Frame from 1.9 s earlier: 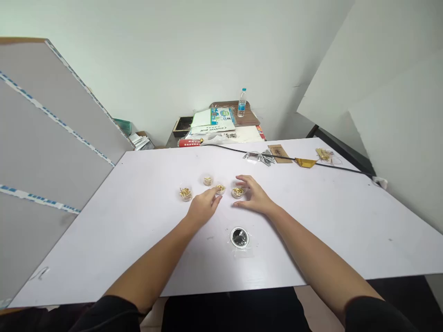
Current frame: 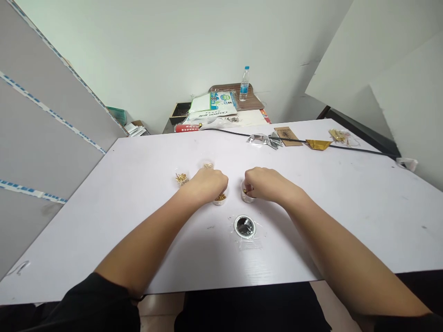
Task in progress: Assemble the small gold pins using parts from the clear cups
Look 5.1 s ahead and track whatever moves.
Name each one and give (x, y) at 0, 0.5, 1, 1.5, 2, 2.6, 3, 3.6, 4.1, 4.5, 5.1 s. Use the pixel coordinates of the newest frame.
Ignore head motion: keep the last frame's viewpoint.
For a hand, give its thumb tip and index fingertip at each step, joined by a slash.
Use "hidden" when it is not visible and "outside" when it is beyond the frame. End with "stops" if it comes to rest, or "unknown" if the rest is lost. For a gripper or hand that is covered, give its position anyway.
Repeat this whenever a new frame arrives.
left hand: (208, 190)/(214, 195) (219, 185)/(220, 191) unknown
right hand: (257, 192)/(254, 195) (245, 180)/(248, 183) (235, 207)/(236, 210) (232, 202)/(233, 205) (231, 205)/(232, 207) stops

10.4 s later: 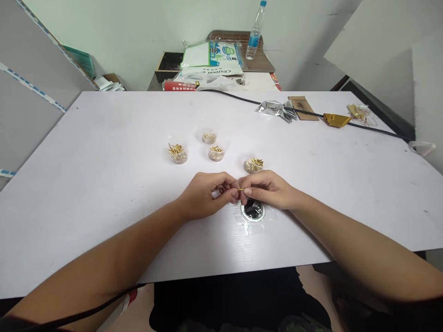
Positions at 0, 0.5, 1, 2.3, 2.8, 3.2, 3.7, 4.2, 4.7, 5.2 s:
left hand: (236, 193)/(238, 193) (236, 192)/(238, 193) (234, 188)/(235, 189) (237, 196)/(241, 201) (237, 195)/(241, 203) (235, 191)/(240, 199) (238, 188)/(235, 196) (214, 104)/(214, 110) (202, 135)/(207, 135) (218, 104)/(219, 107)
right hand: (243, 192)/(244, 204) (242, 190)/(244, 203) (241, 188)/(244, 198) (244, 192)/(252, 209) (245, 191)/(250, 208) (243, 185)/(247, 202) (240, 186)/(243, 188) (234, 195)/(237, 194) (233, 197)/(228, 197) (237, 190)/(228, 191)

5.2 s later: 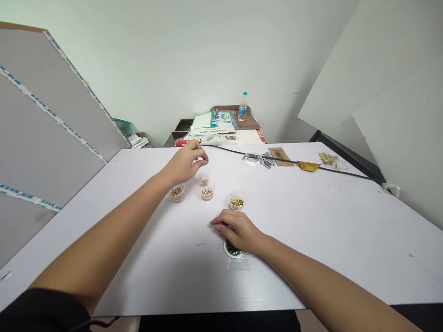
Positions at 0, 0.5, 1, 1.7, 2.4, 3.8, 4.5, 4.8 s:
left hand: (205, 164)/(207, 165) (216, 215)/(215, 214) (217, 218)/(217, 217) (213, 216)/(214, 218) (215, 220)/(215, 223) (213, 223)/(214, 227) stops
right hand: (217, 226)/(212, 227) (219, 222)/(216, 223) (219, 222)/(218, 225) (221, 220)/(217, 220) (222, 219)/(222, 225) (224, 225)/(226, 231) stops

